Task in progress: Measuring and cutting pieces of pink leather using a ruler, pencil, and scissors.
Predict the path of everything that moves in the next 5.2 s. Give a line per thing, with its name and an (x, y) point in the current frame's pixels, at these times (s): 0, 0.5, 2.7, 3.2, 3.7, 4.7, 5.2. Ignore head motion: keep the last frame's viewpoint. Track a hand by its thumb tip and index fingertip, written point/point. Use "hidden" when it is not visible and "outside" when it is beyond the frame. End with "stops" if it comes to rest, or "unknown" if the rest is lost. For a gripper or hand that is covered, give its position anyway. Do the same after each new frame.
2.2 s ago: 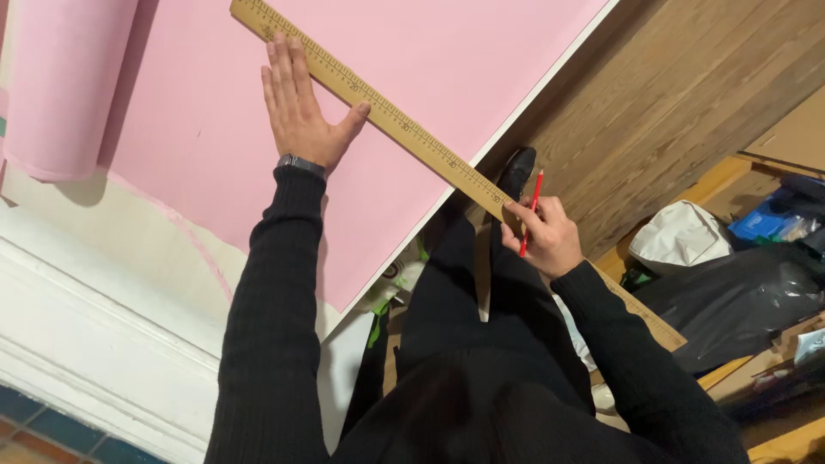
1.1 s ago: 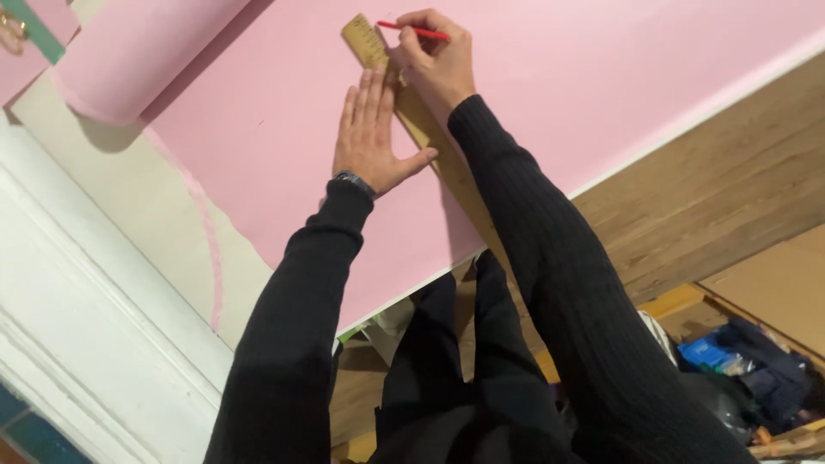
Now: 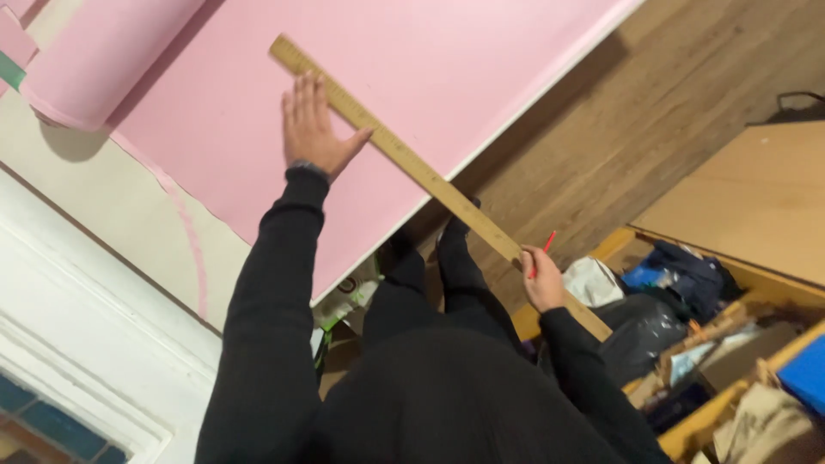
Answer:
long wooden ruler: (451, 197) (502, 271) outside outside outside outside outside
red pencil: (543, 254) (584, 255) outside outside outside outside outside
left hand: (371, 130)/(316, 76) (367, 277)/(321, 254) (260, 93)/(224, 93) unknown
right hand: (524, 254)/(525, 248) (563, 252)/(576, 260) outside outside outside outside outside

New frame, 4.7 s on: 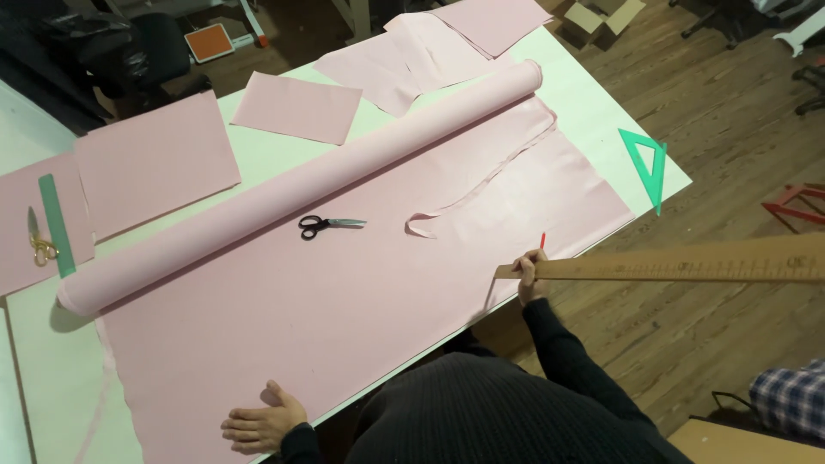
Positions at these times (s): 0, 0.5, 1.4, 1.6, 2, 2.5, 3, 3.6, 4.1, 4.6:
long wooden ruler: (632, 266) (638, 231) (655, 243) (645, 227) (641, 230) (651, 224) (658, 220) (663, 226) (656, 225) (654, 233)
red pencil: (541, 245) (581, 220) (746, 154) (721, 145) (720, 170) (717, 164) (720, 162) (728, 172) (714, 174) (717, 181)
right hand: (526, 258)/(526, 261) (554, 233)/(553, 240) (768, 180)/(735, 209) (722, 176)/(698, 207) (705, 180)/(686, 210) (702, 170)/(687, 200) (705, 168)/(689, 198) (700, 177)/(690, 203) (695, 184)/(681, 207) (695, 193)/(685, 215)

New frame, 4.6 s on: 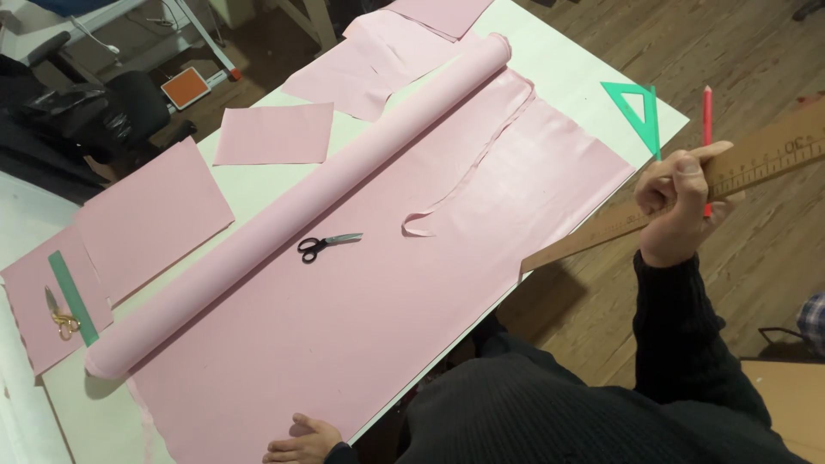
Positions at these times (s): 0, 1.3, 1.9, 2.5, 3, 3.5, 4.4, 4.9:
long wooden ruler: (651, 206) (640, 221) (651, 222) (646, 215) (645, 194) (490, 158) (460, 293) (460, 295)
red pencil: (708, 139) (738, 132) (737, 143) (726, 138) (655, 149) (506, 152) (458, 251) (471, 251)
left hand: (296, 414)/(270, 448) (492, 342)/(496, 253) (456, 341)/(494, 288) (528, 273)/(504, 211) (454, 284)/(436, 248) (409, 387)/(393, 380) (419, 394)/(374, 392) (417, 385)/(377, 388)
right hand: (686, 157)/(680, 180) (718, 161)/(705, 203) (721, 166)/(715, 190) (705, 155)/(700, 170) (698, 193)/(645, 180) (507, 196)/(502, 189) (476, 293)/(468, 274) (483, 289)/(476, 267)

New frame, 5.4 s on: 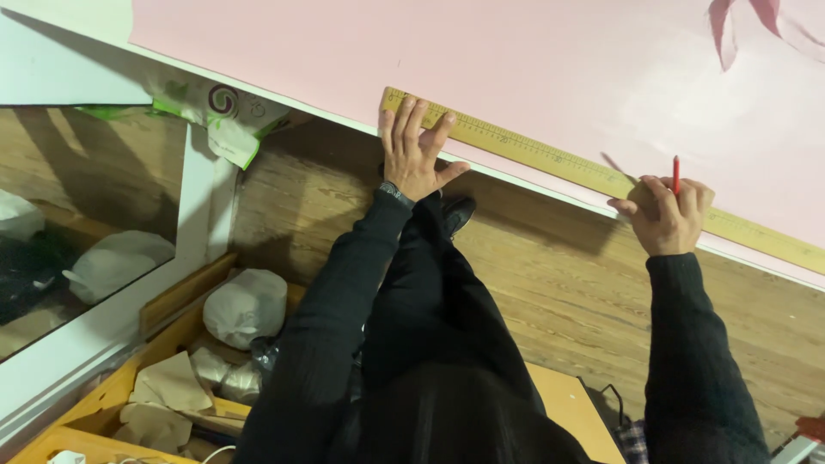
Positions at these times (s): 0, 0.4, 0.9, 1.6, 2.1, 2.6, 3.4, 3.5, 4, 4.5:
long wooden ruler: (619, 187) (619, 190) (666, 202) (693, 208) (692, 209) (681, 207) (686, 204) (685, 201) (690, 192) (658, 168)
red pencil: (675, 178) (673, 185) outside (729, 227) (728, 230) (726, 197) (727, 194) (728, 196) (734, 185) (682, 199)
left hand: (468, 164)/(450, 114) (472, 165)/(460, 118) (477, 166)/(468, 115) (494, 161)/(486, 113) (491, 163)/(483, 114) (493, 163)/(485, 114) (497, 162)/(489, 111) (499, 159)/(492, 109) (499, 155)/(492, 104) (499, 160)/(493, 96)
right hand: (610, 199)/(647, 183) (611, 203)/(650, 185) outside/(807, 212) (684, 227)/(711, 214) (686, 226)/(710, 218) (710, 178)/(705, 175) (692, 181)/(690, 178) (690, 181)/(688, 181) (686, 175)/(685, 172) (667, 203)/(665, 181)

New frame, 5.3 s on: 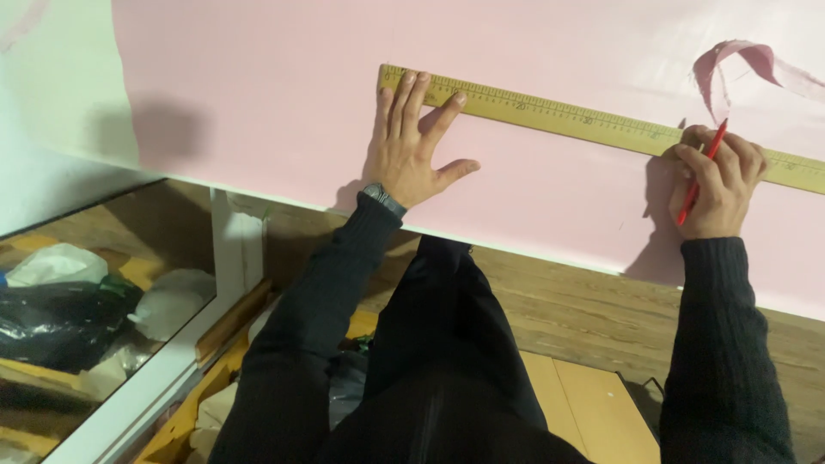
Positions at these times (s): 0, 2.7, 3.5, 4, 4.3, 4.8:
long wooden ruler: (644, 137) (697, 144) (527, 308) (551, 294) (556, 281) (559, 285)
red pencil: (703, 171) hidden (526, 350) (532, 336) (540, 334) (542, 335)
left hand: (477, 171)/(460, 98) (465, 154)/(451, 82) (493, 172)/(511, 99) (584, 145)/(636, 75) (580, 141)/(629, 70) (584, 141)/(631, 63)
right hand: (690, 162)/(685, 159) outside (512, 341)/(539, 325) (519, 318)/(549, 314) (525, 317)/(554, 312) (526, 319)/(555, 313)

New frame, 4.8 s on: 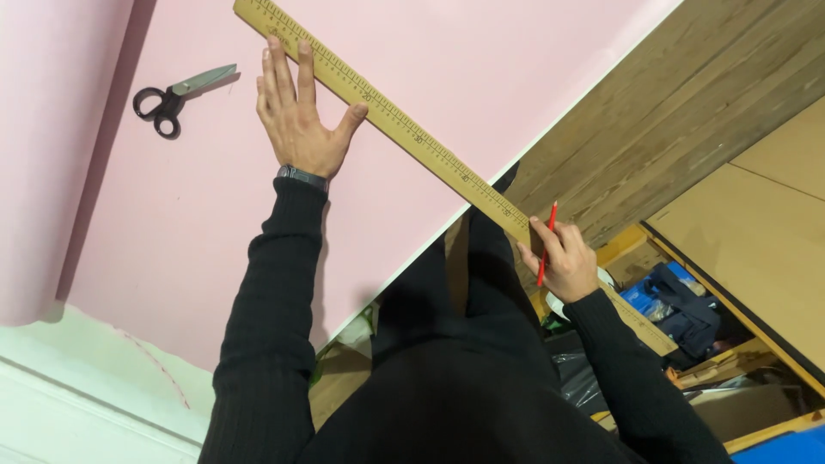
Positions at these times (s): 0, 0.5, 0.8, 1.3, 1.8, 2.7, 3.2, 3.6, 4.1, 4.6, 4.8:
long wooden ruler: (496, 206) (493, 208) (454, 183) (477, 199) (517, 221) outside outside outside outside outside outside
red pencil: (547, 244) (581, 150) (352, 28) (391, 56) (620, 240) outside outside outside outside outside outside
left hand: (369, 109)/(303, 48) (370, 108)/(309, 41) (372, 112)/(310, 44) (384, 114)/(324, 45) (373, 108)/(313, 43) (454, 178)/(397, 145) (480, 168)/(414, 152) (471, 180)/(402, 162) (469, 174)/(405, 148) stops
right hand: (522, 246)/(534, 218) (566, 139)/(566, 118) (344, 22)/(337, 10) (375, 56)/(373, 58) (598, 238)/(589, 227) outside outside outside outside outside outside

